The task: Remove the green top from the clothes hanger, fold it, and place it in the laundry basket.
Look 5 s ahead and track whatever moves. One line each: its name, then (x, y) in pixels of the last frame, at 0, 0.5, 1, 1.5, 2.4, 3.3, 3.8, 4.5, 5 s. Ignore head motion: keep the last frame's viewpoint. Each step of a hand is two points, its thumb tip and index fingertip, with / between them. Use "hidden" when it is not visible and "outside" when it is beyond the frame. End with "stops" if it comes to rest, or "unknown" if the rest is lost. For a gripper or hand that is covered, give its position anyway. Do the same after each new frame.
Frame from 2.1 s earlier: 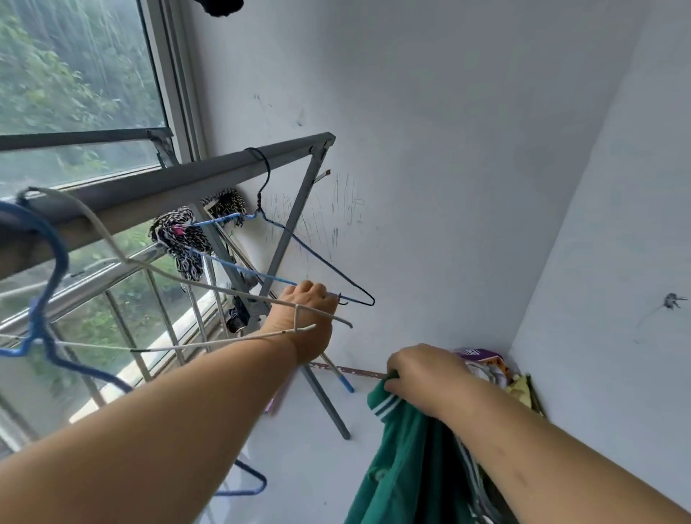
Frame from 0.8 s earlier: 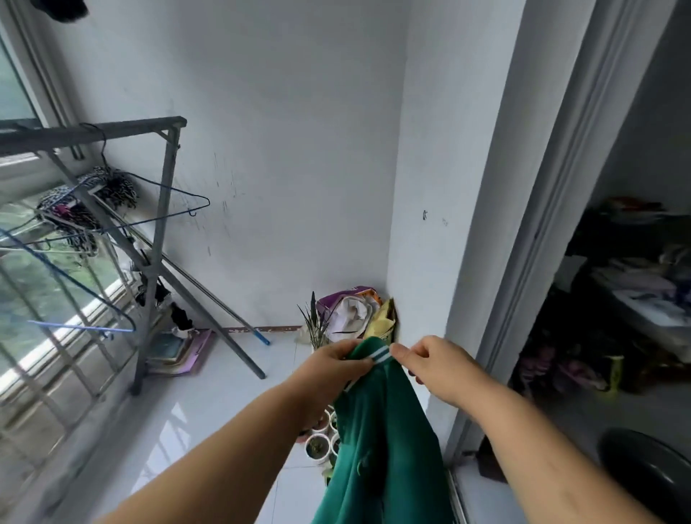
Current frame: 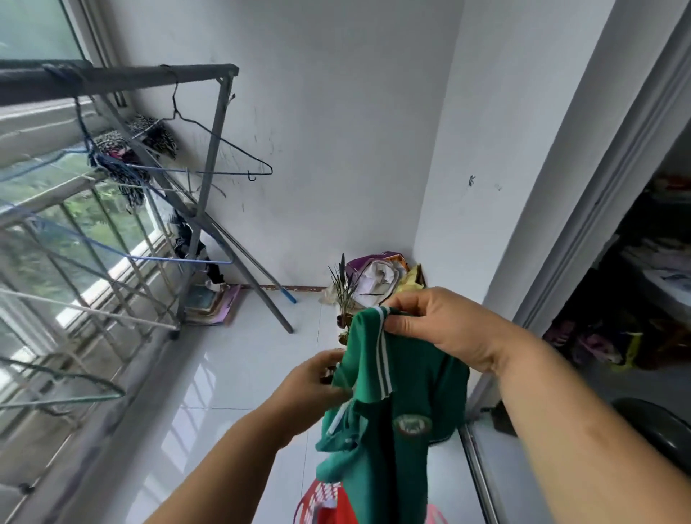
green polo shirt: (394, 416) (341, 429) (387, 409) (437, 400) (439, 420) (406, 421) (414, 410) (411, 423) (412, 419)
left hand: (359, 390)/(359, 362) (277, 335)/(272, 338) (317, 309)/(337, 305) (376, 319)/(372, 287) (360, 316)/(352, 323) (381, 365)/(385, 350) (361, 317)/(359, 331) (369, 313)/(371, 323) (375, 310)/(374, 321)
right hand: (379, 319)/(371, 323) (364, 363)/(367, 343) (390, 347)/(398, 313) (425, 332)/(421, 315) (502, 312)/(487, 314) (466, 334)/(469, 322) (458, 328)/(452, 326) (451, 364)/(445, 353) (455, 359)/(449, 355)

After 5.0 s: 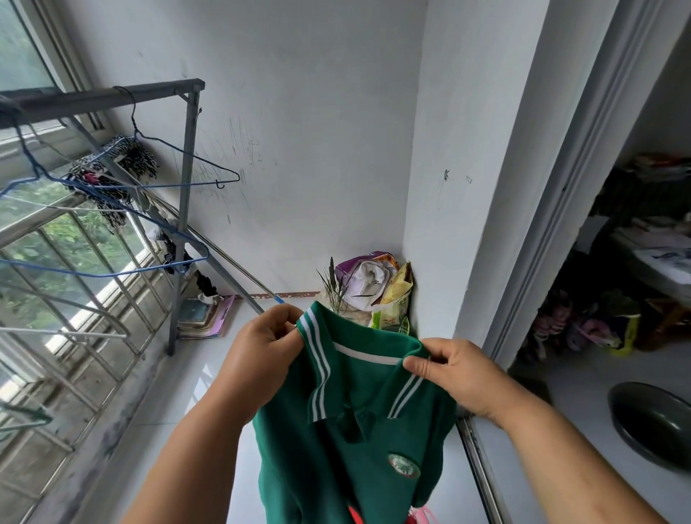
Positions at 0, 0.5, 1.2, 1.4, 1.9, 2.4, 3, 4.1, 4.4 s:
green polo shirt: (354, 427) (355, 424) (370, 424) (367, 424) (351, 408) (346, 396) (378, 398) (360, 390) (371, 385)
left hand: (315, 318)/(314, 330) (313, 322)/(318, 330) (335, 331)/(348, 336) (347, 349)/(349, 334) (320, 327)/(318, 321) (313, 322)/(308, 319) (338, 304)/(318, 318) (342, 306)/(346, 295) (350, 313)/(366, 291)
right hand: (402, 362)/(397, 358) (412, 329)/(397, 319) (343, 364)/(347, 339) (346, 351)/(348, 332) (396, 334)/(391, 334) (404, 309)/(394, 316) (388, 302)/(403, 317) (364, 314)/(343, 285) (361, 313)/(370, 259)

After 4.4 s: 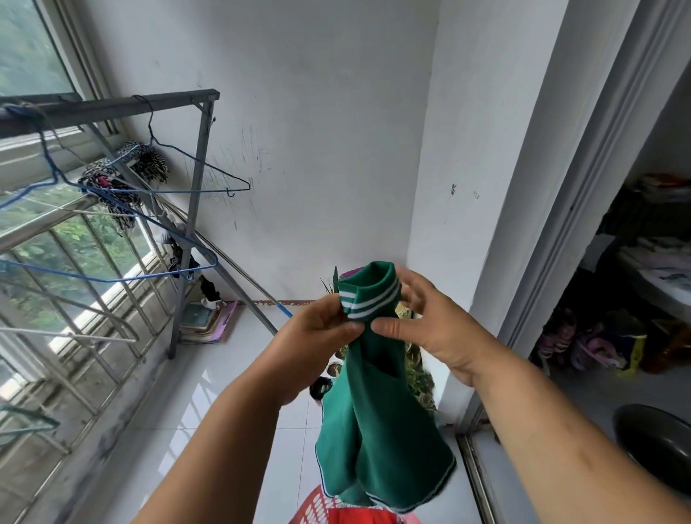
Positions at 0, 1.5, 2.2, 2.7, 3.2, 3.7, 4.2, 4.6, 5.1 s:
green polo shirt: (378, 400) (388, 399) (375, 460) (384, 420) (365, 385) (376, 403) (379, 413) (379, 424) (370, 436)
left hand: (358, 326)/(375, 304) (345, 368)/(346, 358) (358, 454)/(367, 440) (300, 368)/(330, 360) (298, 331)/(313, 337) (317, 359)/(319, 361) (334, 372)/(334, 358) (337, 397)/(334, 382) (334, 398)/(333, 381)
right hand: (370, 327)/(379, 272) (422, 320)/(423, 294) (402, 378)/(401, 376) (418, 356)/(412, 325) (417, 323)/(413, 299) (413, 337)/(409, 317) (424, 348)/(422, 322) (423, 376)/(425, 349) (417, 390)/(423, 368)

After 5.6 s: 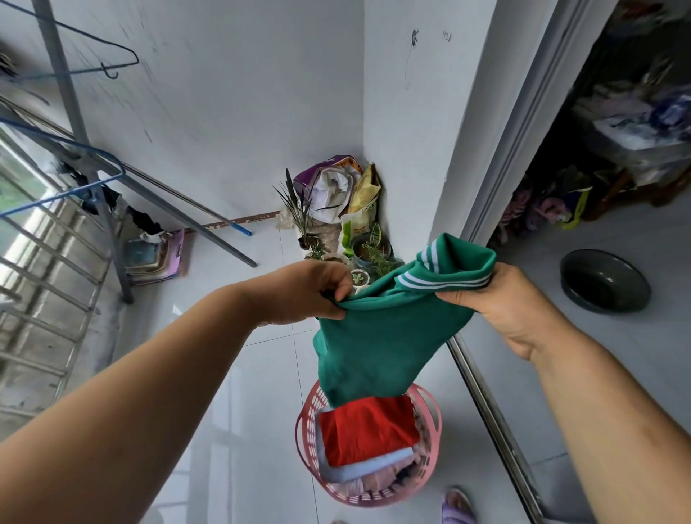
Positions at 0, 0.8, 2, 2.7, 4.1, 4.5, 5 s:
green polo shirt: (389, 324) (418, 444) (412, 504) (407, 500) (410, 490) stops
left hand: (339, 317)/(336, 301) (371, 488)/(381, 484) outside outside outside outside outside
right hand: (437, 295)/(433, 263) (470, 483)/(454, 450) outside outside outside outside/(420, 519) outside

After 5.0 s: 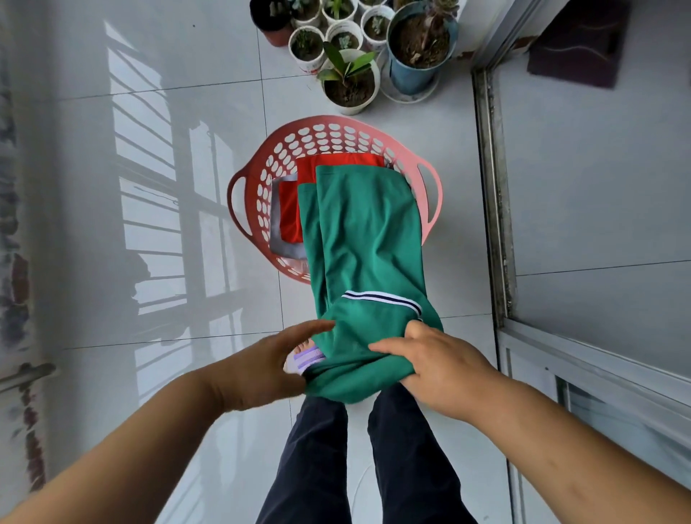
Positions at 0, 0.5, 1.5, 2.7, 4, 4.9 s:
green polo shirt: (367, 281) (362, 268) (360, 232) (356, 225) (349, 213) (349, 213)
left hand: (306, 386)/(342, 323) (344, 355)/(354, 338) (329, 189)/(332, 203) (325, 235)/(299, 223) (311, 260)/(325, 239) (293, 247)/(295, 242)
right hand: (394, 362)/(363, 333) (392, 355)/(373, 328) (376, 188)/(376, 192) (394, 201)/(401, 180) (371, 240)/(370, 224) (417, 251)/(408, 244)

